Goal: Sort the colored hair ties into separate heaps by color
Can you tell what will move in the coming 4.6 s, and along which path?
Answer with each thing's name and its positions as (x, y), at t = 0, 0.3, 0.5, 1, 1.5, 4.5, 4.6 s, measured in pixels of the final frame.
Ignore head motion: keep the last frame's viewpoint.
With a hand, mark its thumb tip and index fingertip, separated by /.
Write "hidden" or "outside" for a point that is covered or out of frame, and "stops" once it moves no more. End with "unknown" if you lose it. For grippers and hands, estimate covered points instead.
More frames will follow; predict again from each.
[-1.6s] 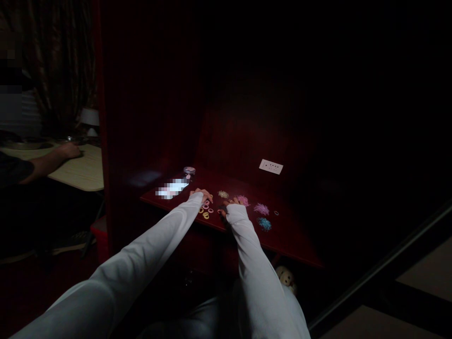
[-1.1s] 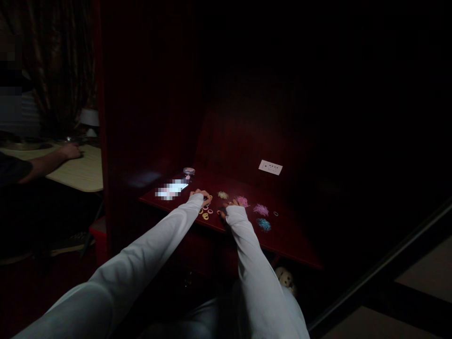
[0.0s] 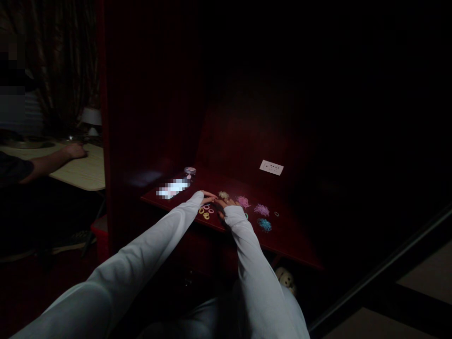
right hand: (219, 212)/(215, 200) (219, 212)/(216, 200) (219, 213)/(215, 199) (215, 214)/(214, 201) (214, 215)/(213, 201) (211, 212)/(209, 209) (212, 212)/(211, 209)

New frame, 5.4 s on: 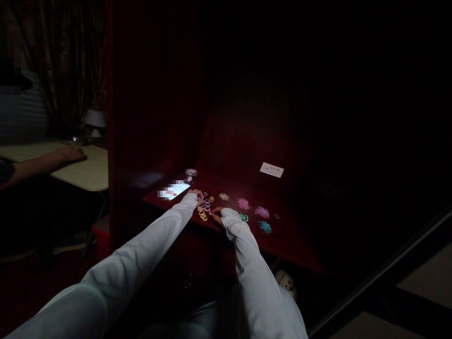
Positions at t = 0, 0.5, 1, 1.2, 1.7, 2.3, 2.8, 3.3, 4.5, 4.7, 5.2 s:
red hair tie: hidden hidden hidden hidden hidden (205, 196) (207, 197) (212, 203) (219, 210) stops
left hand: (201, 201)/(201, 200) (203, 200)/(202, 201) (205, 193)/(202, 196) (204, 192)/(199, 197) (201, 200)/(202, 201) (204, 197)/(204, 198) (207, 198)/(205, 198) (211, 203)/(207, 201) (210, 205)/(214, 202) stops
right hand: (213, 215)/(212, 212) (214, 215)/(212, 212) (214, 216)/(212, 213) (214, 215)/(212, 213) (214, 216)/(212, 213) (214, 215)/(212, 213) (214, 215)/(213, 213) (213, 204)/(214, 206) unknown

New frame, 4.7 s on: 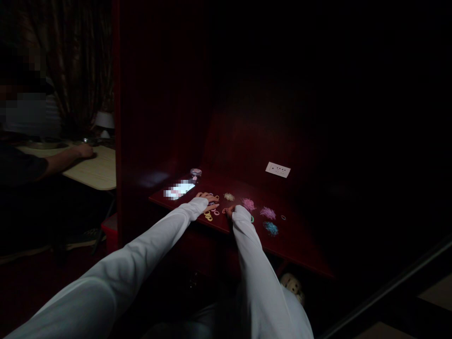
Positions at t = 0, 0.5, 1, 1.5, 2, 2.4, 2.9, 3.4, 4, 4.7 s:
left hand: (214, 205)/(218, 203) (216, 205)/(217, 202) (211, 196)/(212, 195) (211, 197)/(210, 198) (202, 189)/(204, 190) stops
right hand: (228, 209)/(227, 213) (232, 207)/(232, 210) (226, 209)/(226, 207) (226, 209)/(225, 208) (219, 212)/(217, 212) (216, 213)/(213, 213) (212, 212)/(211, 217) (220, 207)/(218, 208) stops

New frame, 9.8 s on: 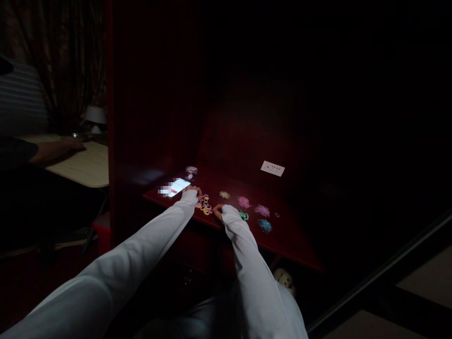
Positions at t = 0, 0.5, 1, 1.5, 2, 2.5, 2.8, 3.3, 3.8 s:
orange-red hair tie: hidden (201, 194) (204, 193) (210, 198) (213, 201) (235, 203) (228, 208) (226, 208) hidden
left hand: (199, 196)/(199, 197) (199, 196)/(201, 195) (207, 192)/(204, 191) (210, 197)/(210, 194) (212, 201)/(212, 197) (210, 192)/(208, 193) stops
right hand: (215, 211)/(212, 213) (216, 210)/(213, 212) (217, 206)/(215, 207) (215, 201)/(215, 201) (212, 201)/(211, 204) (234, 200)/(234, 203) (227, 204)/(228, 207) (227, 204)/(226, 205) (221, 209)/(219, 205)

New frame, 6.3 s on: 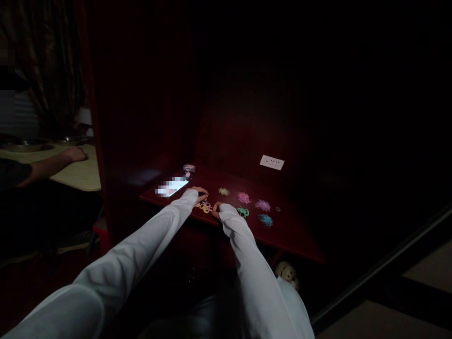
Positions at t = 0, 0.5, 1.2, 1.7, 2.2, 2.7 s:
left hand: (207, 197)/(208, 196) (203, 197)/(203, 198) (200, 195)/(199, 196) (202, 195)/(203, 196) (202, 200)/(204, 203) (198, 189)/(200, 193)
right hand: (213, 215)/(214, 215) (211, 211)/(209, 208) (210, 210)/(209, 206) (211, 209)/(209, 205) (212, 210)/(211, 210) (213, 210)/(213, 211)

